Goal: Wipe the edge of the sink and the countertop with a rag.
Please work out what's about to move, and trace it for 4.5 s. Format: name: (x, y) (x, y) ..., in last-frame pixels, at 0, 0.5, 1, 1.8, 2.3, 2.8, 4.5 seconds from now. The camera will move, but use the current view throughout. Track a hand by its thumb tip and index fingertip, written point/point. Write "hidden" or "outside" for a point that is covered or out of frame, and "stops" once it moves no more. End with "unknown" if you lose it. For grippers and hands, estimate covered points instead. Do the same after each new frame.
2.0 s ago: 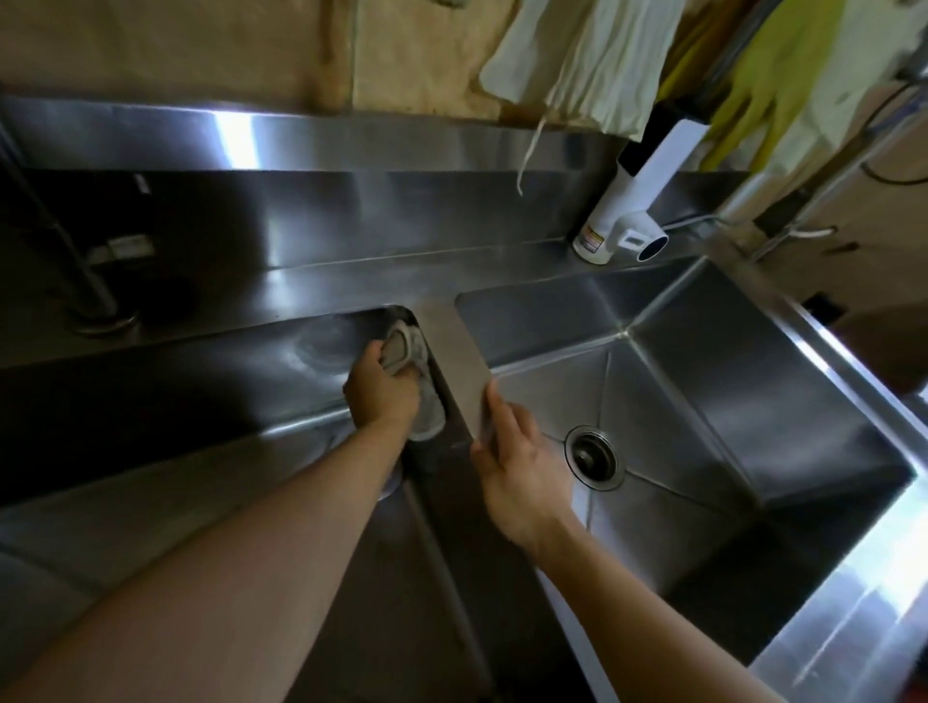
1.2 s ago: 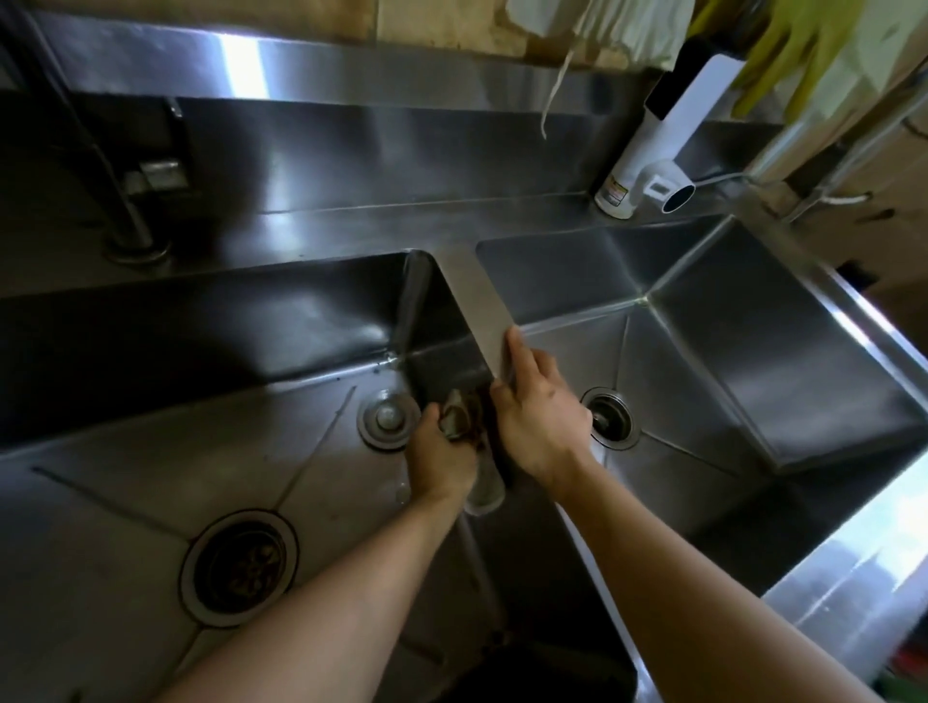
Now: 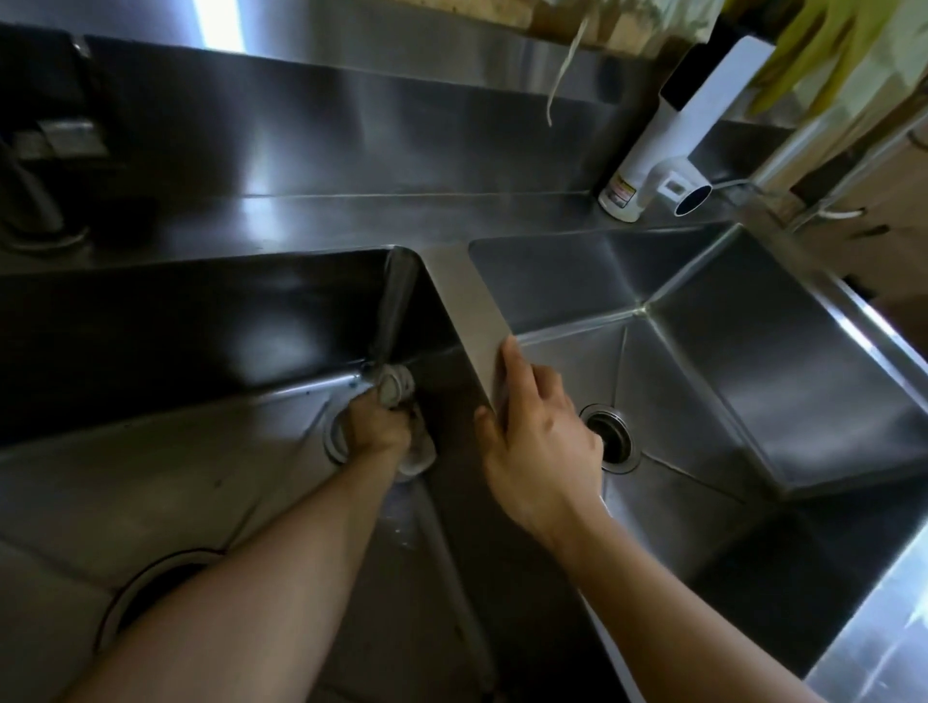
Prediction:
gray cleaning rag: (403, 413) (419, 453) (473, 542) (449, 534) (503, 577) (496, 617) (508, 679)
left hand: (392, 401)/(401, 410) (417, 442)/(410, 429) (475, 524)/(464, 488) (446, 516)/(433, 497) (502, 549)/(494, 517) (496, 585)/(482, 553) (511, 669)/(523, 649)
right hand: (474, 399)/(511, 322) (477, 399)/(511, 324) (583, 464)/(588, 398) (588, 557)/(603, 480) (600, 556)/(603, 485) (597, 552)/(598, 483) (615, 558)/(597, 508)

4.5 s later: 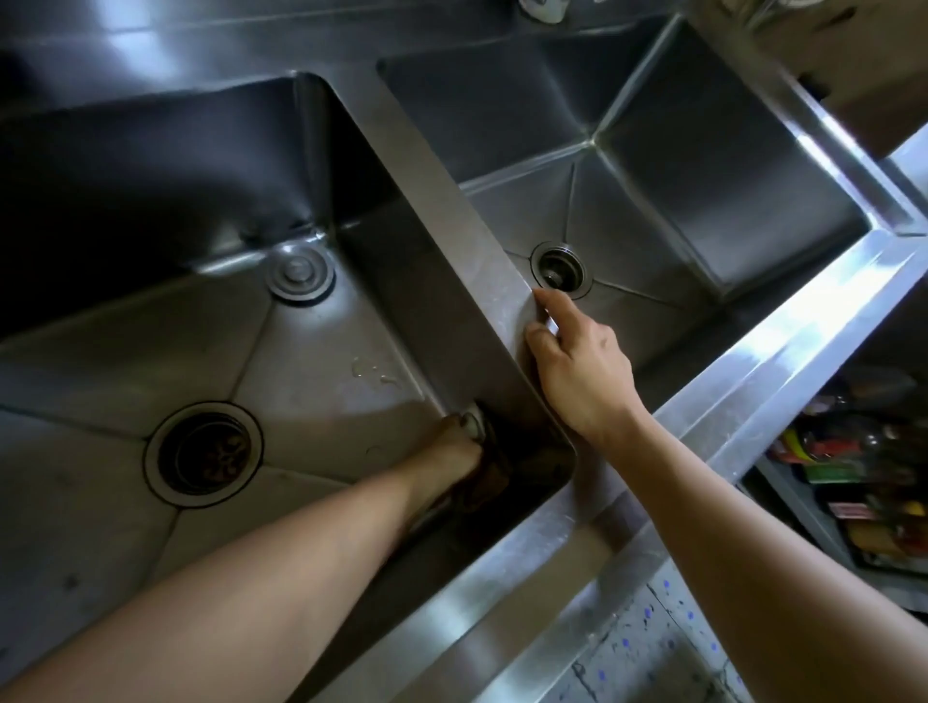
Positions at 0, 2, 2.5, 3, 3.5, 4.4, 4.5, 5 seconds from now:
gray cleaning rag: (480, 452) (425, 492) (445, 460) (359, 482) (328, 399) (279, 465) (303, 502) (280, 484)
left hand: (481, 444)/(491, 432) (428, 493)/(444, 469) (446, 450)/(440, 444) (366, 482)/(360, 481) (335, 397)/(341, 378) (292, 476)/(307, 452) (316, 525)/(336, 510) (288, 488)/(303, 468)
right hand: (536, 321)/(523, 291) (494, 318)/(530, 306) (492, 319)/(528, 310) (492, 320)/(529, 305) (493, 319)/(530, 311) stops

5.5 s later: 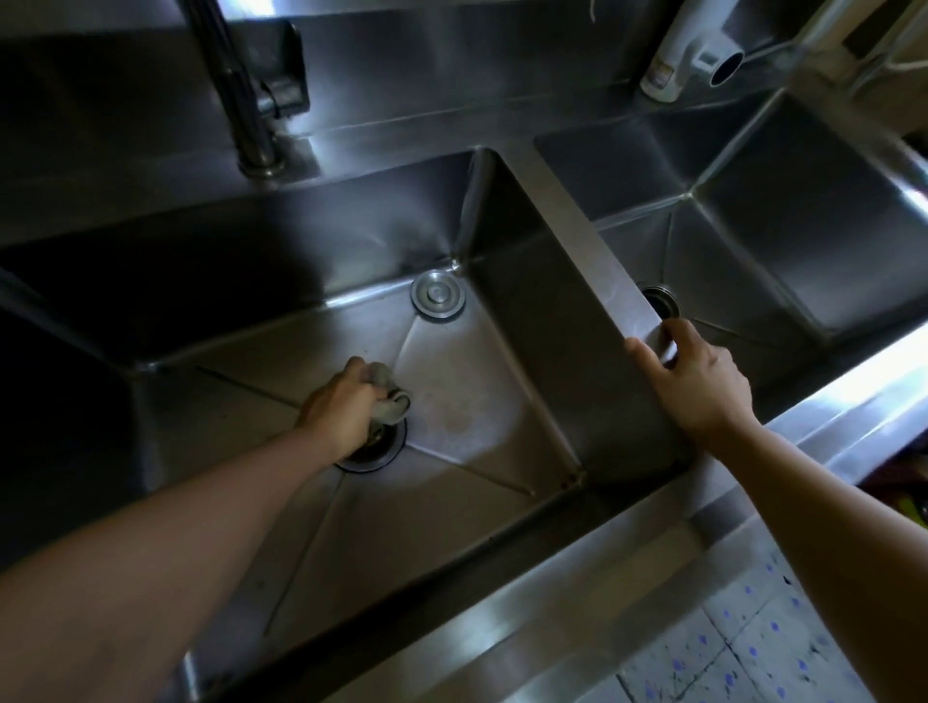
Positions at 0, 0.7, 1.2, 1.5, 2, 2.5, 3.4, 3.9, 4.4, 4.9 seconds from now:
gray cleaning rag: (384, 399) (313, 381) (152, 503) (1, 573) outside hidden hidden outside outside outside
left hand: (371, 404)/(386, 394) (303, 411)/(311, 366) (155, 530)/(158, 496) outside/(16, 556) outside unknown
right hand: (631, 334)/(655, 321) (556, 389)/(582, 316) (426, 468)/(434, 370) (356, 477)/(353, 359) (31, 596)/(66, 421) outside outside outside outside outside

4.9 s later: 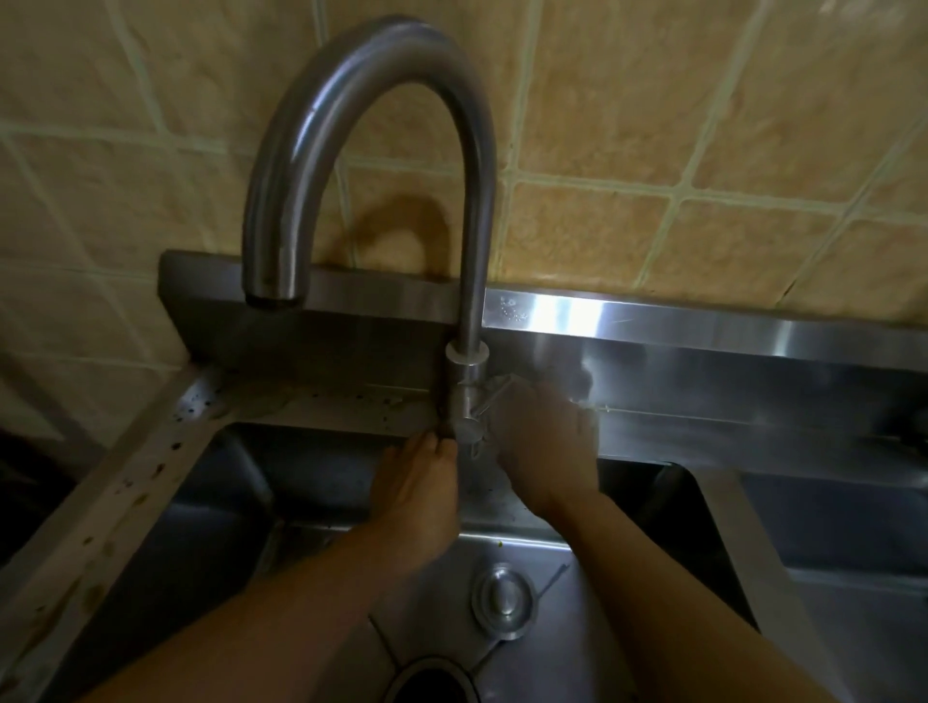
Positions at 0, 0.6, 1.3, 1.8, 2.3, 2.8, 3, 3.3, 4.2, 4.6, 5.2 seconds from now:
gray cleaning rag: (510, 406) (546, 425) (595, 429) (760, 439) (604, 392) (560, 305) (703, 324) (700, 327) (627, 342) (716, 358) (710, 324)
left hand: (452, 487)/(459, 433) (440, 521)/(455, 442) (513, 500)/(531, 416) (530, 517)/(533, 420) (528, 509)/(537, 435) (501, 496)/(538, 434) (518, 549)/(548, 470) (521, 533)/(543, 456) (471, 520)/(505, 464) (499, 502)/(545, 458) (526, 483)/(560, 446)
right hand: (491, 451)/(502, 392) (495, 455)/(495, 395) (541, 460)/(549, 401) (743, 457)/(766, 429) (614, 411)/(605, 371) (555, 362)/(536, 315) (695, 390)/(695, 318) (655, 379)/(678, 320) (618, 368)/(611, 331) (739, 345)/(764, 342) (692, 354)/(732, 304)

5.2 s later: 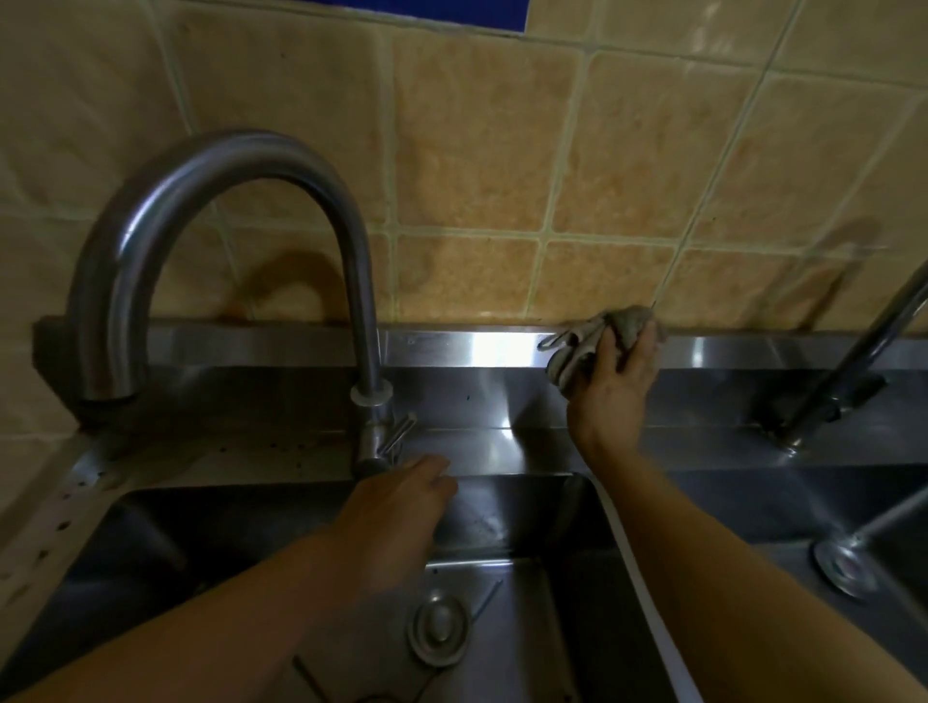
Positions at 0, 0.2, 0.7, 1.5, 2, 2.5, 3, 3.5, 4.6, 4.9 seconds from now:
gray cleaning rag: (594, 345) (517, 337) (585, 348) (528, 398) (443, 432) (559, 425) (603, 494) (603, 485) outside outside
left hand: (436, 513)/(468, 474) (421, 513)/(452, 474) (424, 539)/(451, 464) (427, 562)/(436, 481) (417, 559)/(437, 486) (470, 538)/(489, 458) (488, 552)/(498, 463) (492, 560)/(492, 461) outside outside
right hand: (583, 372)/(611, 326) (509, 373)/(511, 333) (562, 372)/(558, 343) (535, 420)/(524, 403) (463, 450)/(436, 429) (552, 440)/(559, 407) (599, 521)/(611, 472) (584, 510)/(601, 459) outside outside

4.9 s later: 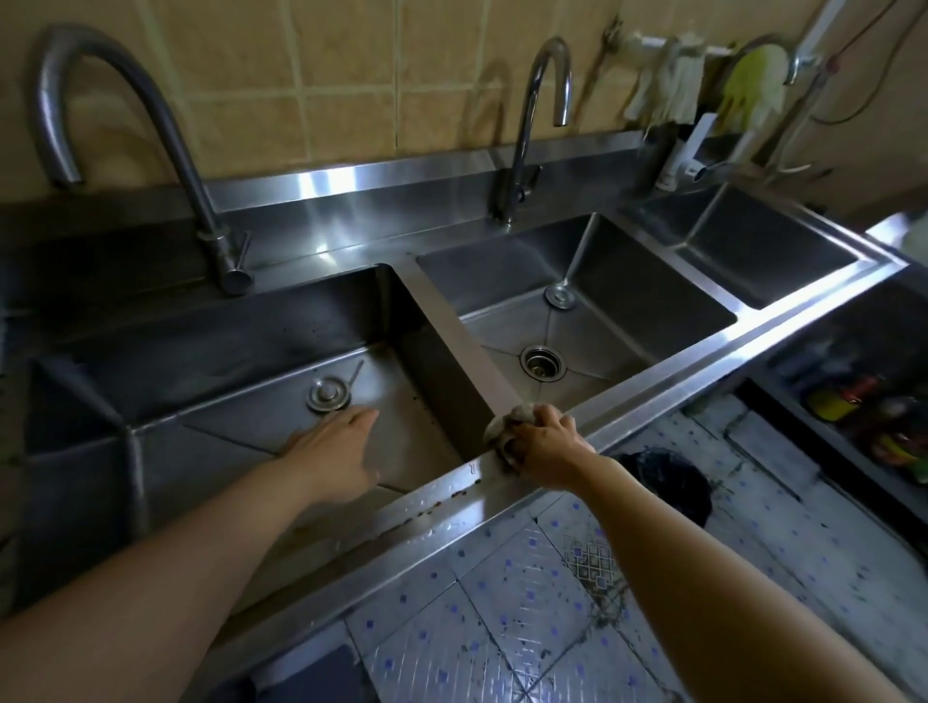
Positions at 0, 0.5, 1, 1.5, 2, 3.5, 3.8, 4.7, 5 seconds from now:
gray cleaning rag: (510, 432) (532, 447) (489, 467) (367, 544) (441, 494) (302, 572) (135, 668) outside outside
left hand: (384, 466)/(376, 396) (352, 596)/(310, 498) (307, 636)/(275, 535) (306, 641)/(276, 582) outside/(48, 640) outside/(54, 695) outside outside outside
right hand: (505, 458)/(503, 420) (535, 491)/(519, 416) (504, 505)/(470, 447) (386, 581)/(342, 514) (458, 545)/(420, 469) (327, 630)/(271, 550) outside/(104, 642) outside outside

